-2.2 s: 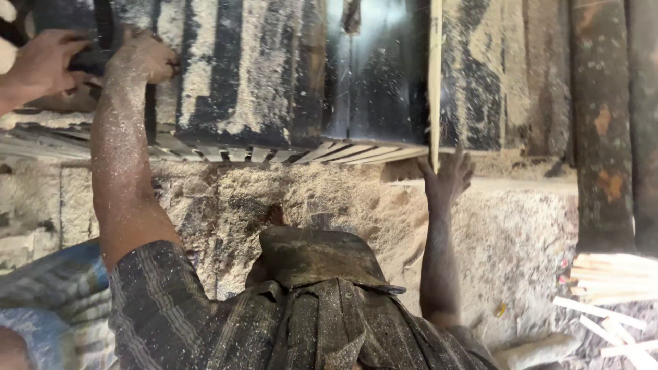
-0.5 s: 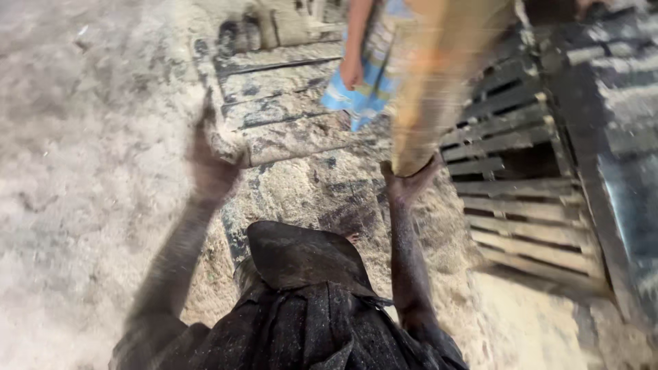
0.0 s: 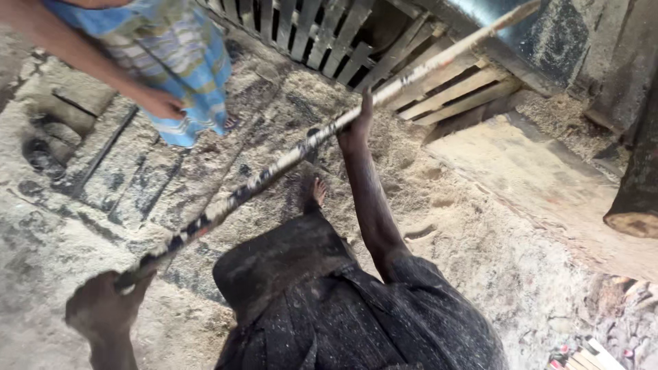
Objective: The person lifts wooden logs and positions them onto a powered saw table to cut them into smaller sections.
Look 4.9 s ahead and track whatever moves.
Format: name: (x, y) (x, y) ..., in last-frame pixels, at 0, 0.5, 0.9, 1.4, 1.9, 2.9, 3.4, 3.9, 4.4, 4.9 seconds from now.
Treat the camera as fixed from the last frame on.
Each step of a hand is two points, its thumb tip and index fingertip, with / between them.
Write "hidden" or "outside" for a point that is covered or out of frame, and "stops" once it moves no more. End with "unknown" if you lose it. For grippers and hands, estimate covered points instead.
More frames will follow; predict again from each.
thin bark-covered wood slab: (329, 132) (360, 51) outside outside (383, 20) outside hidden hidden hidden hidden
lichen-speckled log with orange patches: outside outside outside outside outside outside outside outside outside (527, 45)
left hand: (152, 276)/(125, 284) (248, 104)/(255, 110) outside outside (318, 160)/(320, 105) (405, 4)/outside (341, 72)/(330, 42) (308, 119)/(290, 119) (369, 108)/(365, 96) (378, 111)/(373, 105)
right hand: (367, 93)/(363, 93) (341, 93)/(330, 91) outside outside (353, 109)/(365, 87) (449, 55)/(472, 54) outside outside (574, 234)/(559, 232) (531, 186)/(503, 176)

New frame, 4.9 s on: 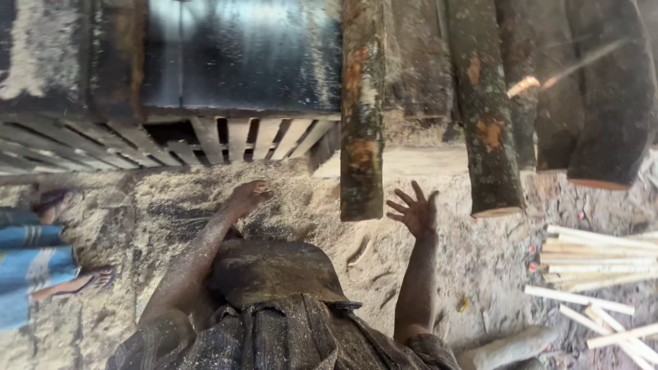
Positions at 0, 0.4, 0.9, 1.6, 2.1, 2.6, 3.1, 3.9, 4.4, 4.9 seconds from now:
lichen-speckled log with orange patches: (362, 92) (321, 78) (277, 82) (245, 207) (234, 319) (225, 368) (232, 347) (232, 316) (234, 287) (232, 263)
left hand: (272, 194)/(265, 184) (288, 170)/(291, 160) (297, 147)/(316, 142) (254, 278)/(272, 275) outside outside outside outside outside (258, 369)/(261, 352)
right hand: (440, 191)/(415, 182) (362, 157)/(343, 157) (302, 168)/(324, 141) (284, 274)/(263, 277) outside outside outside outside outside (282, 369)/(264, 363)

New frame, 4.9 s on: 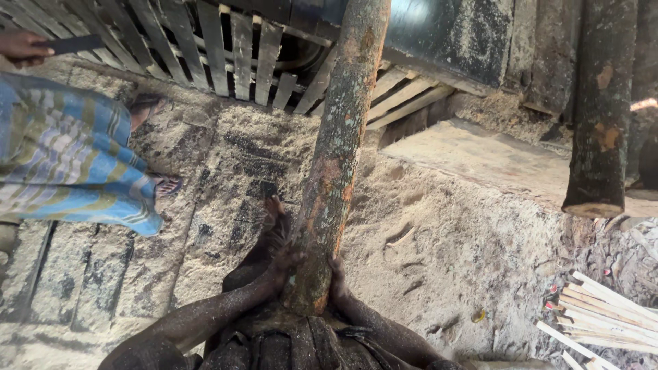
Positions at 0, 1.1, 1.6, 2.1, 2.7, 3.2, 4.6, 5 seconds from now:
lichen-speckled log with orange patches: (338, 139) (368, 51) (389, 2) outside outside outside outside outside
left hand: (305, 256)/(306, 246) (327, 181)/(332, 183) (352, 129)/(347, 125) (376, 74)/(373, 75) (386, 18)/(382, 22) outside (372, 31)/(360, 18) (367, 106)/(362, 87)
right hand: (334, 258)/(311, 253) (355, 178)/(332, 175) (379, 122)/(379, 107) (387, 71)/(404, 57) (401, 14)/(413, 7) outside outside (497, 49)/(525, 58)

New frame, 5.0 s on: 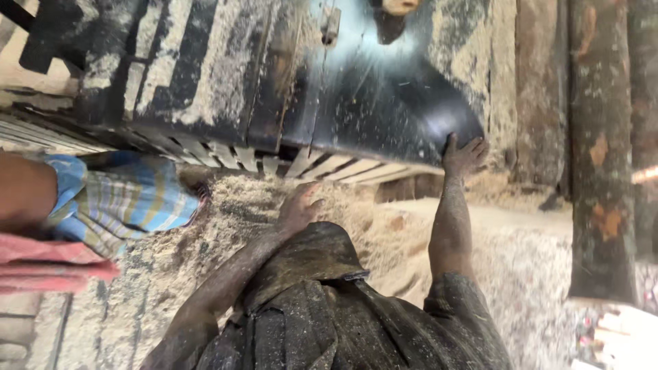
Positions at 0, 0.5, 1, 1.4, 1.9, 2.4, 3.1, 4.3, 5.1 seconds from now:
lichen-speckled log with orange patches: (399, 6) (399, 6) (363, 204) (331, 293) outside outside outside (313, 309) (323, 239)
left hand: (324, 202)/(319, 181) (315, 281)/(310, 260) (318, 279)/(314, 266) outside outside outside outside outside outside/(289, 346)
right hand: (450, 131)/(481, 133) (454, 183)/(448, 179) (352, 266)/(351, 253) outside/(338, 356) outside outside outside outside outside/(334, 330)

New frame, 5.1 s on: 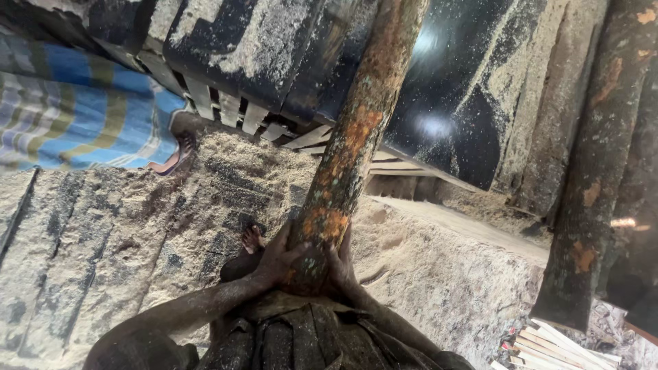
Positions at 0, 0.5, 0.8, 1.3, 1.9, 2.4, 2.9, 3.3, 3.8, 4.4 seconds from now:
lichen-speckled log with orange patches: (360, 123) (382, 74) (390, 42) outside outside outside outside (386, 130) (322, 243) (296, 322)
left hand: (307, 245)/(302, 226) (332, 175)/(322, 148) (344, 121)/(340, 98) (369, 18)/(371, 9) (357, 76)/(344, 47) (340, 145)/(324, 117) (242, 258)/(227, 240) (241, 302)/(236, 286) (286, 361)/(293, 341) outside
right hand: (329, 244)/(347, 220) (359, 177)/(370, 153) (372, 123)/(382, 107) (396, 31)/(402, 18) (422, 6)/(441, 11) (406, 126)/(435, 123) (427, 136)/(437, 134) (375, 181)/(376, 167) outside/(302, 331) outside

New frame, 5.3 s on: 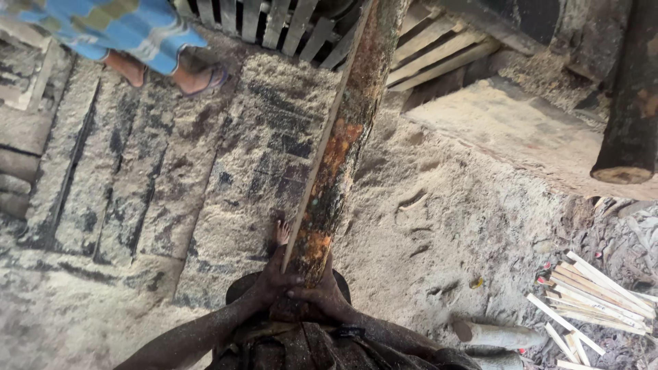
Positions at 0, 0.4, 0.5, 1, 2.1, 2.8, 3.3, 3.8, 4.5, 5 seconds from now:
lichen-speckled log with orange patches: (342, 139) (344, 110) (345, 98) (359, 52) outside outside outside hidden hidden hidden
dark log with orange spots: (634, 87) (634, 87) (634, 87) (634, 87) (634, 87) (634, 87) (634, 87) (634, 87) (449, 18) (459, 29)
left hand: (300, 280)/(298, 244) (299, 252)/(301, 223) (300, 241)/(304, 214) (311, 189)/(313, 165) (373, 37)/(376, 19) outside outside (341, 13)/outside (512, 167)/(503, 148) (499, 159)/(486, 141)
right hand: (289, 291)/(313, 244) (291, 260)/(313, 218) (293, 248)/(313, 206) (306, 199)/(332, 163) (372, 50)/(387, 29) outside outside (477, 137)/(454, 134) (487, 144)/(467, 141) (480, 140)/(491, 146)

